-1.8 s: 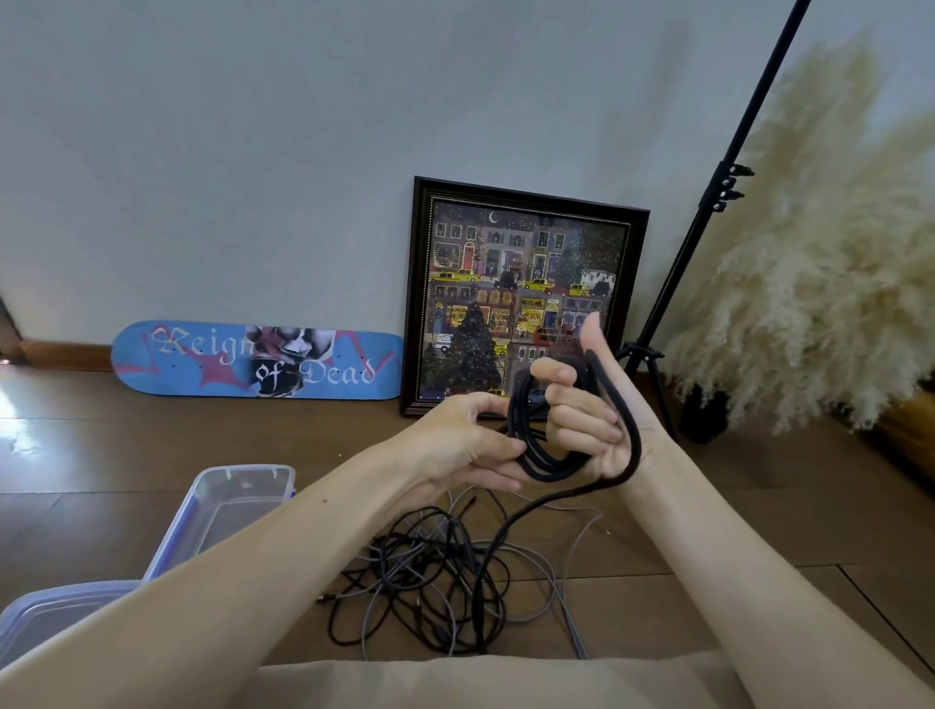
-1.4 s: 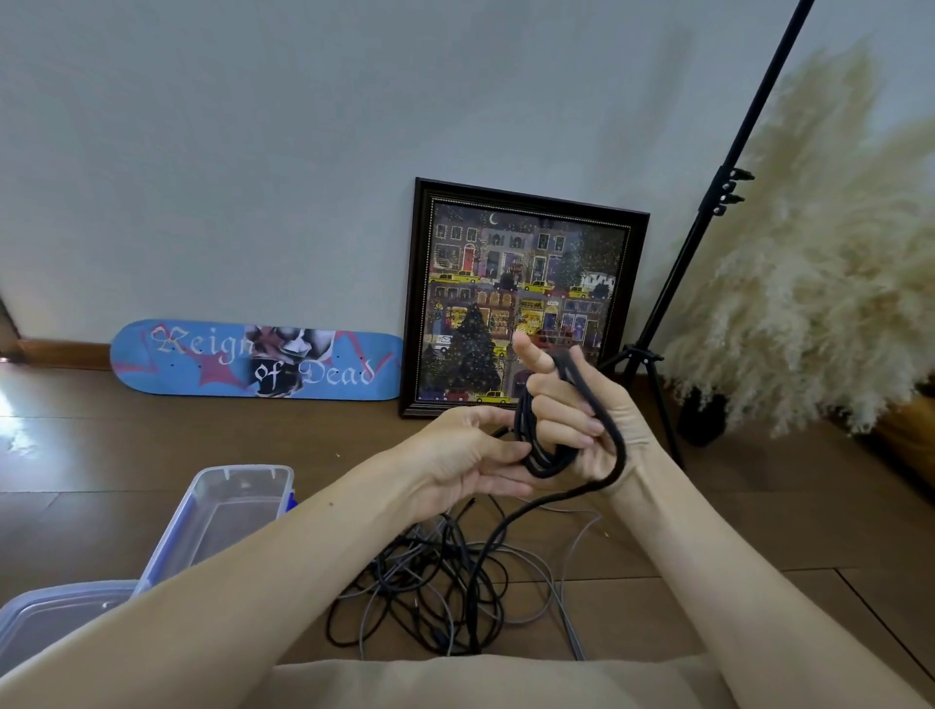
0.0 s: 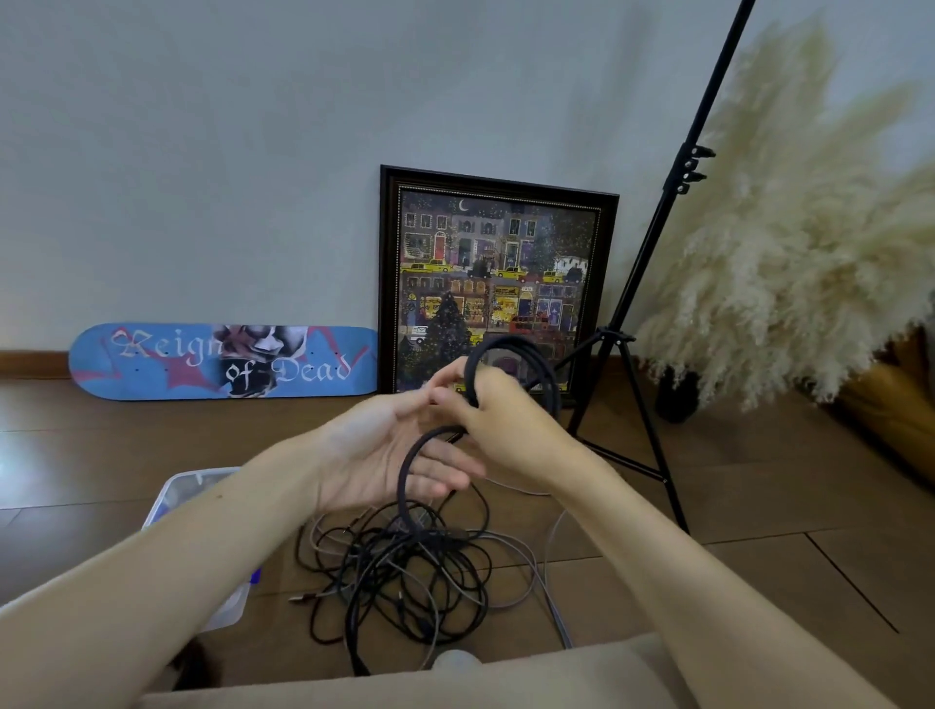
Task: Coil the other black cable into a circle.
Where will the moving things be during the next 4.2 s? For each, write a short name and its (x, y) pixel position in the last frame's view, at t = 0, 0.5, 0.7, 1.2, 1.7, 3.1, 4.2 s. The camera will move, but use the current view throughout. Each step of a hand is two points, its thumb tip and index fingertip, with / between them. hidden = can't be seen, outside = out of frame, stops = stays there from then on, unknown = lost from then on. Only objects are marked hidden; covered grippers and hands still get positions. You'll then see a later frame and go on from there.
thick black cable: (511, 365) (471, 442) (463, 431) (479, 436) (475, 444) (538, 339) (500, 407)
left hand: (445, 379)/(469, 425) (431, 403)/(436, 404) (444, 398)/(443, 393) (459, 382)/(477, 378) (467, 391)/(490, 392) (512, 456)/(528, 454) (448, 396)/(450, 393)
right hand: (433, 390)/(427, 393) (431, 378)/(421, 489) (415, 437)/(430, 492) unknown

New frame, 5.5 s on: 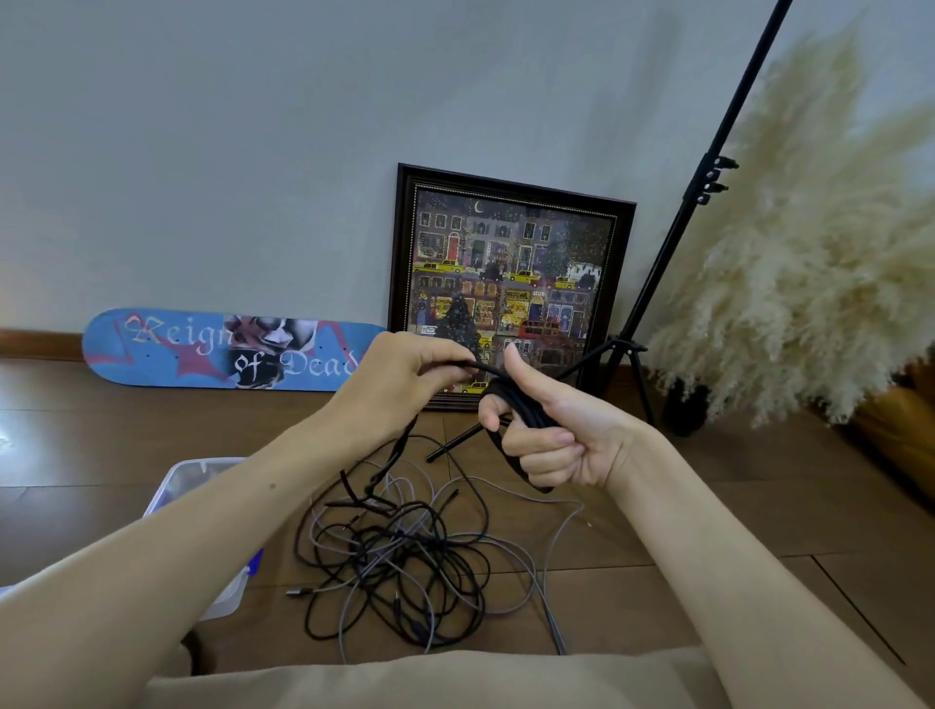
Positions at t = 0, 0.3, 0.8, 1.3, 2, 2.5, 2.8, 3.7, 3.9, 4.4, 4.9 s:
thick black cable: (523, 412) (523, 417) (500, 434) (518, 399) (515, 405) (575, 344) (590, 357) (564, 391) (603, 366) (585, 380) (529, 390)
left hand: (463, 371)/(481, 365) (460, 377)/(478, 367) (482, 423)/(499, 417) (474, 428)/(472, 440) (470, 425)/(486, 419) (370, 481)/(407, 457) (423, 480)/(480, 459) (435, 477)/(432, 475) (380, 496)/(418, 462) (453, 391)/(468, 380) (460, 464)/(453, 475)
right hand: (502, 352)/(488, 428) (492, 366)/(489, 436) (496, 343)/(490, 381) (551, 321)/(533, 333) (555, 309)/(529, 306) (523, 328)/(569, 286) (520, 357)/(568, 296) (501, 435)/(523, 440) (537, 386)/(558, 403) (510, 399)/(531, 429) (450, 429)/(477, 450)

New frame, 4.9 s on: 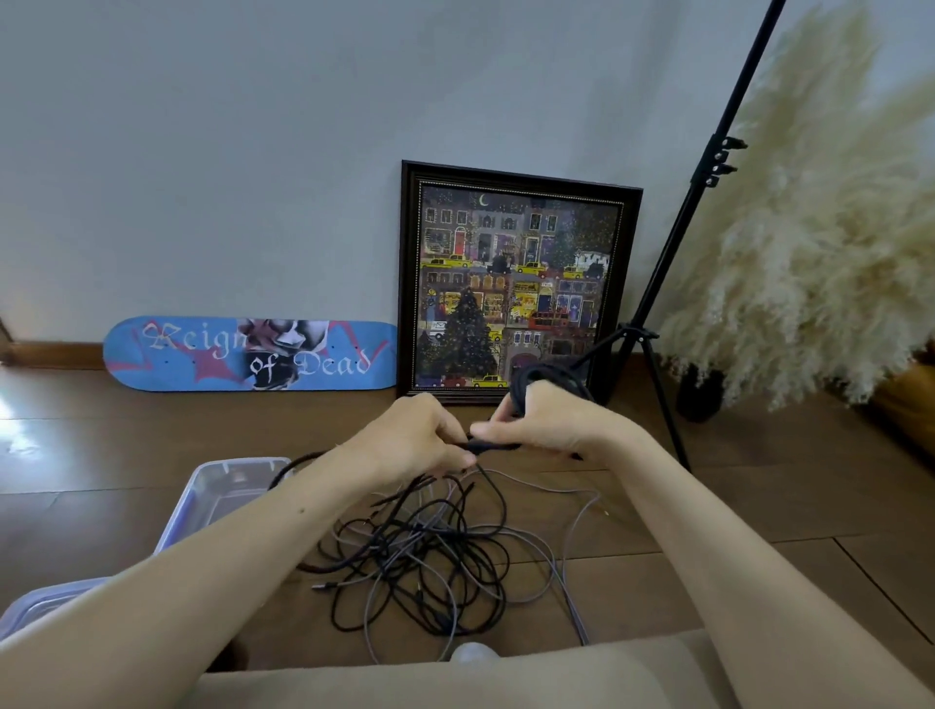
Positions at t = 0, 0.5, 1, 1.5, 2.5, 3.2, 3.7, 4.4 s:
thick black cable: (544, 380) (586, 366) (742, 376) (561, 370) (514, 445) (529, 401) (535, 385) (513, 436)
left hand: (478, 456)/(471, 466) (412, 427)/(433, 435) (365, 465)/(377, 462) (462, 371)/(477, 333) (432, 354)/(449, 339) (489, 419)/(510, 393) (514, 470)/(526, 440) (498, 419)/(467, 413)
right hand: (467, 422)/(494, 442) (520, 381)/(537, 409) (675, 315)/(664, 341) (504, 367)/(509, 401) (488, 358)/(495, 405) (544, 314)/(495, 323) (532, 310)/(546, 293) (482, 359)/(447, 451)

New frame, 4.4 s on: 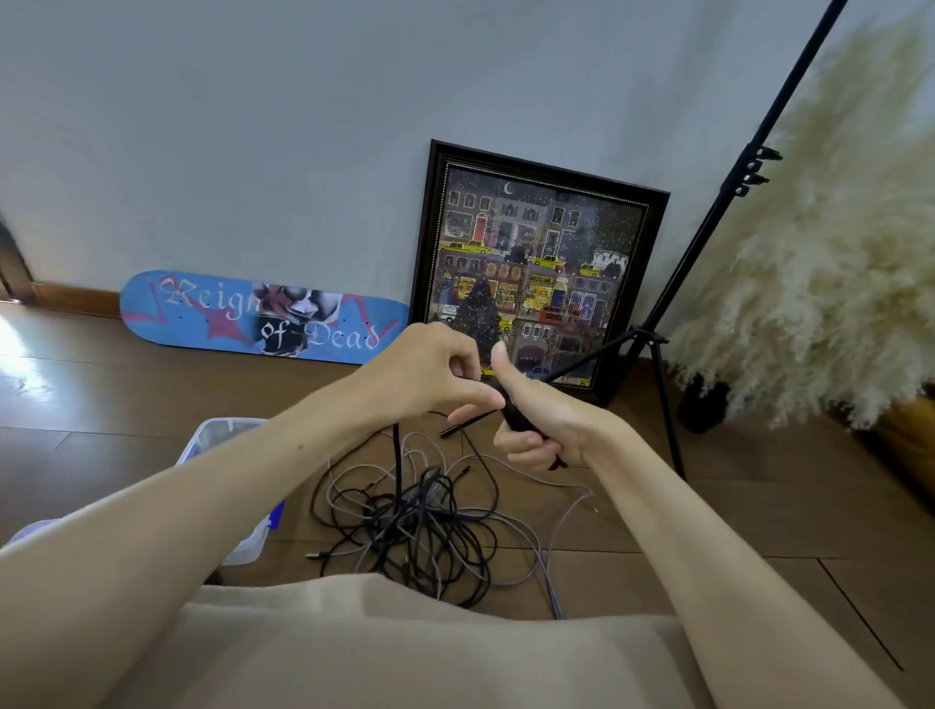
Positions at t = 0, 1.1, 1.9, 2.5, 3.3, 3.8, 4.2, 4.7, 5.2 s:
thick black cable: (517, 418) (535, 402) (553, 335) (562, 339) (555, 362) (593, 355) (545, 366) (574, 349) (535, 356)
left hand: (505, 400)/(475, 390) (501, 361)/(527, 362) (495, 451)/(490, 443) (499, 443)/(514, 450) (512, 418)/(494, 445) (385, 410)/(391, 418) (344, 397)/(359, 405) (416, 391)/(459, 382) (447, 336)/(436, 368)
right hand: (495, 340)/(451, 426) (539, 320)/(519, 348) (537, 288)/(557, 275) (481, 335)/(527, 269) (489, 360)/(509, 386) (524, 364)/(561, 395) (497, 406)/(521, 424) (508, 361)/(519, 396) (474, 384)/(510, 410)

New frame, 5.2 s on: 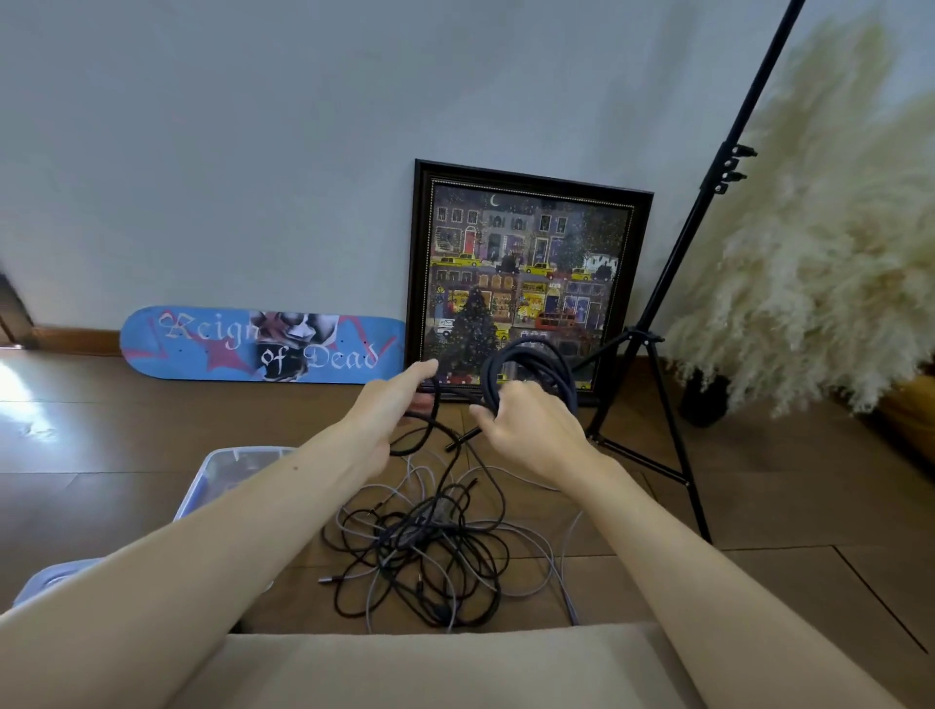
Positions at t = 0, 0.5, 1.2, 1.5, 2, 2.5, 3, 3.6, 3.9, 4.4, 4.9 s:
thick black cable: (529, 368) (618, 353) (589, 354) (554, 412) (524, 418) (518, 419) (545, 393) (556, 348) (546, 369) (537, 397) (512, 447)
left hand: (442, 356)/(433, 387) (431, 439)/(449, 433) (458, 407)/(470, 341) (489, 376)/(498, 381) (481, 370)/(493, 369) (482, 380)/(498, 372) (498, 480)/(511, 466) (483, 485)/(491, 485) (480, 473)/(495, 475) (441, 423)/(463, 423) (431, 405)/(456, 392)
right hand: (471, 400)/(508, 424) (553, 347)/(559, 388) (529, 364)/(530, 399) (517, 341)/(526, 408) (515, 337)/(511, 437) (517, 347)/(527, 384) (558, 314)/(515, 318) (493, 340)/(537, 298) (465, 384)/(498, 320) (464, 404)/(497, 458) (464, 377)/(461, 499)

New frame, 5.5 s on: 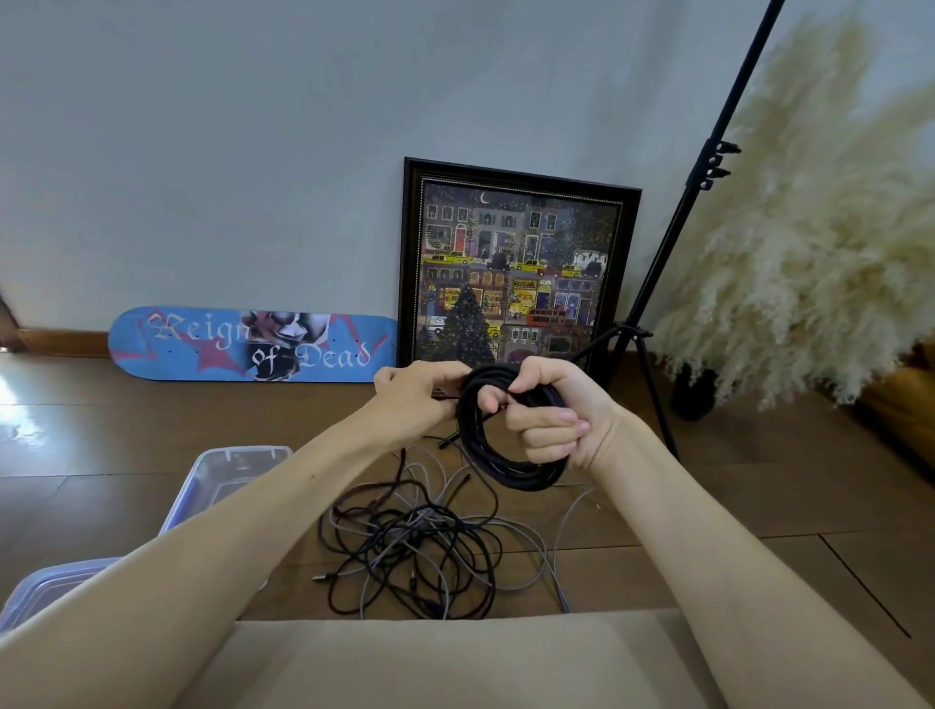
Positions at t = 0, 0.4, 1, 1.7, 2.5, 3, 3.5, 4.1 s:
thick black cable: (500, 439) (499, 415) (518, 384) (566, 333) (498, 415) (482, 423) (530, 415) (534, 394)
left hand: (474, 403)/(491, 393) (471, 368)/(482, 370) (486, 412)/(504, 395) (487, 431)/(496, 448) (428, 316)/(438, 365) (445, 363)/(449, 343) (435, 359)/(455, 370) (468, 376)/(469, 407)
right hand: (498, 401)/(473, 412) (502, 355)/(468, 367) (537, 312)/(497, 290) (482, 343)/(541, 277) (439, 391)/(458, 461) (433, 449)/(452, 492) (515, 372)/(504, 419) (541, 335)/(513, 358)

